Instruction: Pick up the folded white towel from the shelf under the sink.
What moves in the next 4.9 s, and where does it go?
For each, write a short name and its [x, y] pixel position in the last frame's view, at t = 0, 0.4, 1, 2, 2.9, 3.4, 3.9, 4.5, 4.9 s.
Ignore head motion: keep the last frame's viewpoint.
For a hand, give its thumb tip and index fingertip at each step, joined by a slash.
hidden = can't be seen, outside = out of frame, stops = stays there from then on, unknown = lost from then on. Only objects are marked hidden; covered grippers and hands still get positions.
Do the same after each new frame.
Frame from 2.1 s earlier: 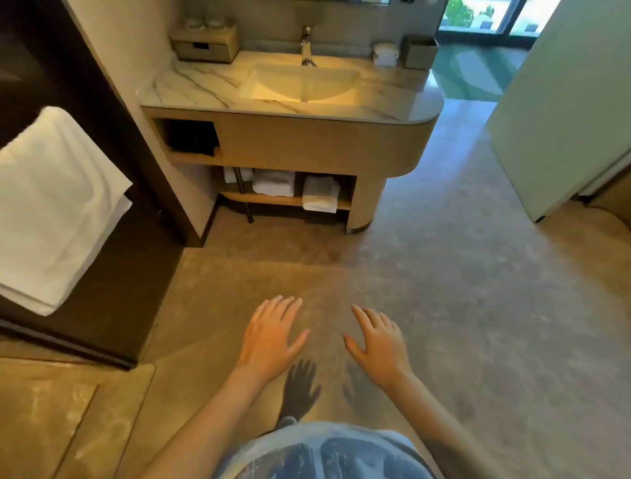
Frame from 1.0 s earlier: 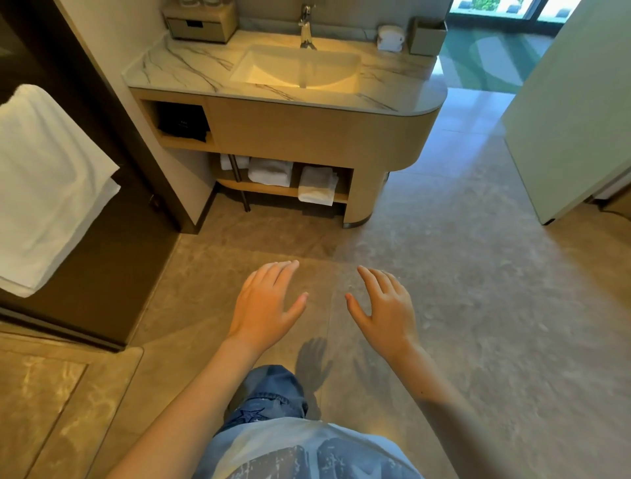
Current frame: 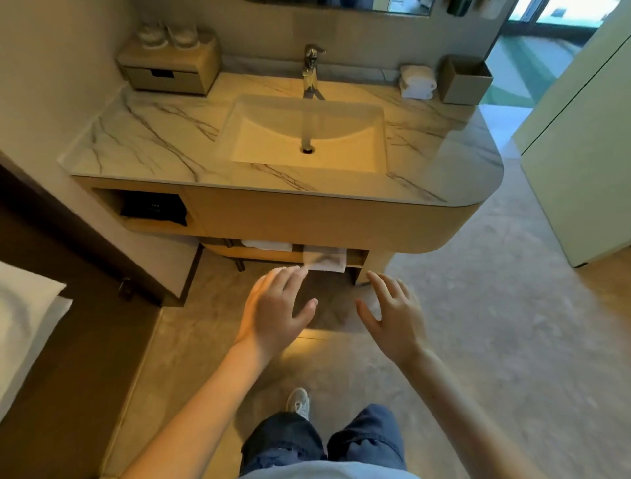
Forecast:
white towel: [324, 259] [324, 259] [324, 259] [324, 259] [321, 261] [319, 271] [323, 275] [333, 197] [265, 147]
left hand: [312, 298]/[303, 271] [322, 267]/[314, 247] [324, 272]/[318, 260] [305, 268]/[301, 257] [312, 265]/[311, 256] [309, 282]/[307, 270] [307, 296]/[302, 280] [300, 236]/[291, 208] [242, 195]/[223, 166]
right hand: [359, 297]/[370, 276] [357, 260]/[365, 245] [341, 272]/[344, 260] [337, 262]/[338, 256] [332, 268]/[335, 258] [330, 286]/[333, 275] [338, 298]/[340, 283] [356, 244]/[361, 213] [303, 197]/[304, 164]

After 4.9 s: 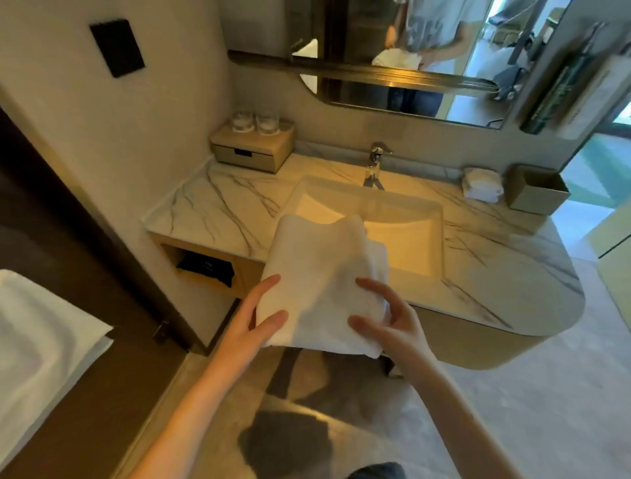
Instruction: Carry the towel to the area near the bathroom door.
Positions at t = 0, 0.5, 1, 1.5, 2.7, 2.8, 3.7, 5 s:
white towel: [323, 283] [262, 303] [399, 398] outside hidden hidden hidden hidden
left hand: [291, 310]/[278, 275] [244, 352]/[214, 328] [416, 466]/[353, 460] outside unknown
right hand: [352, 322]/[358, 284] [299, 310]/[282, 277] [410, 373]/[380, 344] outside unknown

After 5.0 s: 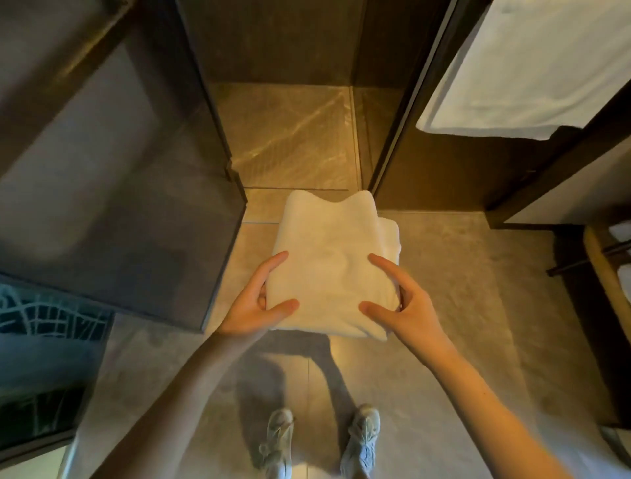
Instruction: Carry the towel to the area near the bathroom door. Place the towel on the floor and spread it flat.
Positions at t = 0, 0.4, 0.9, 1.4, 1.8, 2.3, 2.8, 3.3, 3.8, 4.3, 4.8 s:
white towel: [333, 264] [333, 265] [322, 278] [324, 286] stops
left hand: [295, 305]/[289, 258] [316, 286]/[310, 260] [311, 292]/[307, 275] [316, 299]/[310, 283] [319, 296]/[316, 279] [323, 295]/[320, 280] [326, 297]/[325, 282] [332, 302]/[334, 290] [327, 296]/[327, 288] [331, 305]/[333, 292] [338, 309]/[337, 293]
right hand: [361, 301]/[372, 256] [350, 286]/[354, 259] [333, 292]/[336, 275] [333, 301]/[337, 284] [332, 290]/[336, 276] [326, 293]/[328, 280] [344, 288]/[345, 277] [347, 300]/[345, 289] [339, 306]/[339, 293] [341, 310]/[347, 295] [342, 308]/[352, 294]

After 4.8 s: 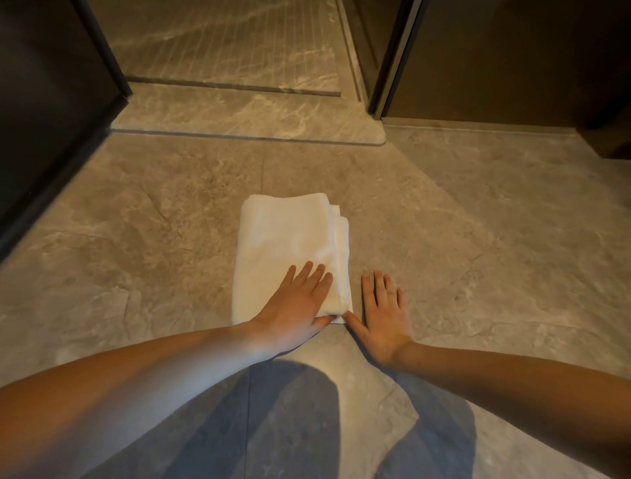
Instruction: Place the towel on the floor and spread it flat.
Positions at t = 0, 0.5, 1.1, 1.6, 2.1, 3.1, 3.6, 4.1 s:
white towel: [291, 259] [293, 262] [264, 259] [237, 259] [241, 265] stops
left hand: [335, 310]/[330, 269] [288, 246]/[292, 236] [209, 241]/[205, 227] [156, 264]/[149, 261] [138, 302]/[122, 306] [227, 262]/[228, 232] [184, 263]/[178, 232] [188, 223]/[192, 202]
right hand: [345, 308]/[368, 274] [346, 309]/[367, 275] [304, 276]/[312, 238] [274, 283]/[274, 250] [272, 283]/[274, 250] [242, 256]/[248, 227] [281, 254]/[286, 225] [282, 254]/[287, 223]

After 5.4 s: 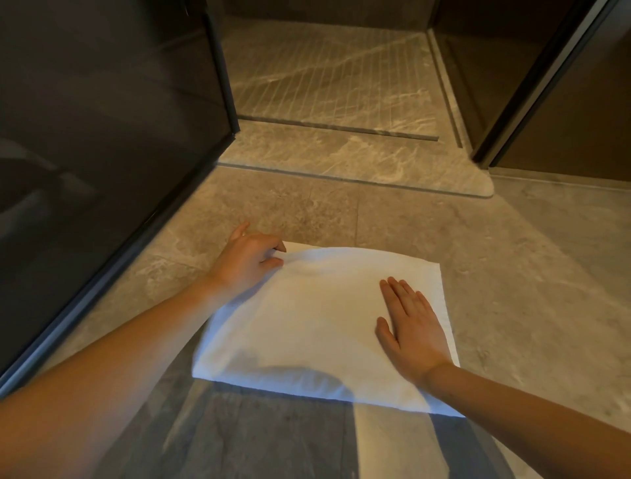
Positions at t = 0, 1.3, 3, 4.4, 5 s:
white towel: [332, 321] [334, 338] [325, 433] [346, 308] [352, 294]
left hand: [279, 259]/[278, 253] [242, 349]/[246, 342] [279, 476]/[285, 438] [335, 325]/[341, 287] [335, 308]/[343, 273]
right hand: [381, 316]/[386, 280] [396, 346]/[387, 333] outside [374, 324]/[371, 281] [375, 310]/[373, 269]

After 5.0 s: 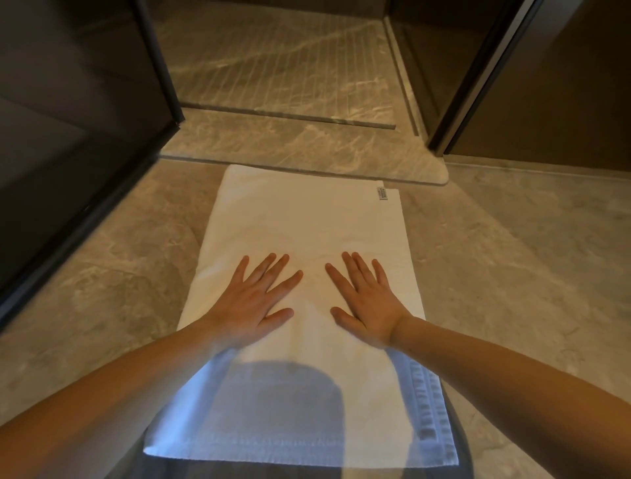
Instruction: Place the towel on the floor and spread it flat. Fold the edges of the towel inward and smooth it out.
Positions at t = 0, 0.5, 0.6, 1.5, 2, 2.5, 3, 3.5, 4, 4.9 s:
white towel: [308, 291] [318, 299] [324, 302] [367, 305] [377, 295] [383, 298] [383, 298] [387, 305] [391, 300] [388, 323]
left hand: [291, 307]/[299, 270] [300, 311]/[307, 276] [308, 315]/[316, 279] [357, 314]/[356, 278] [356, 313]/[359, 276] [353, 313]/[358, 281] [430, 264]/[457, 259] [431, 254]/[441, 258] [435, 257]/[443, 245] [377, 219]/[389, 197]
right hand: [333, 306]/[331, 263] [337, 312]/[337, 269] [346, 316]/[345, 273] [394, 313]/[389, 271] [396, 313]/[391, 269] [399, 314]/[394, 269] [444, 312]/[443, 300] [462, 325]/[474, 323] [466, 318]/[467, 321] [409, 300]/[391, 265]

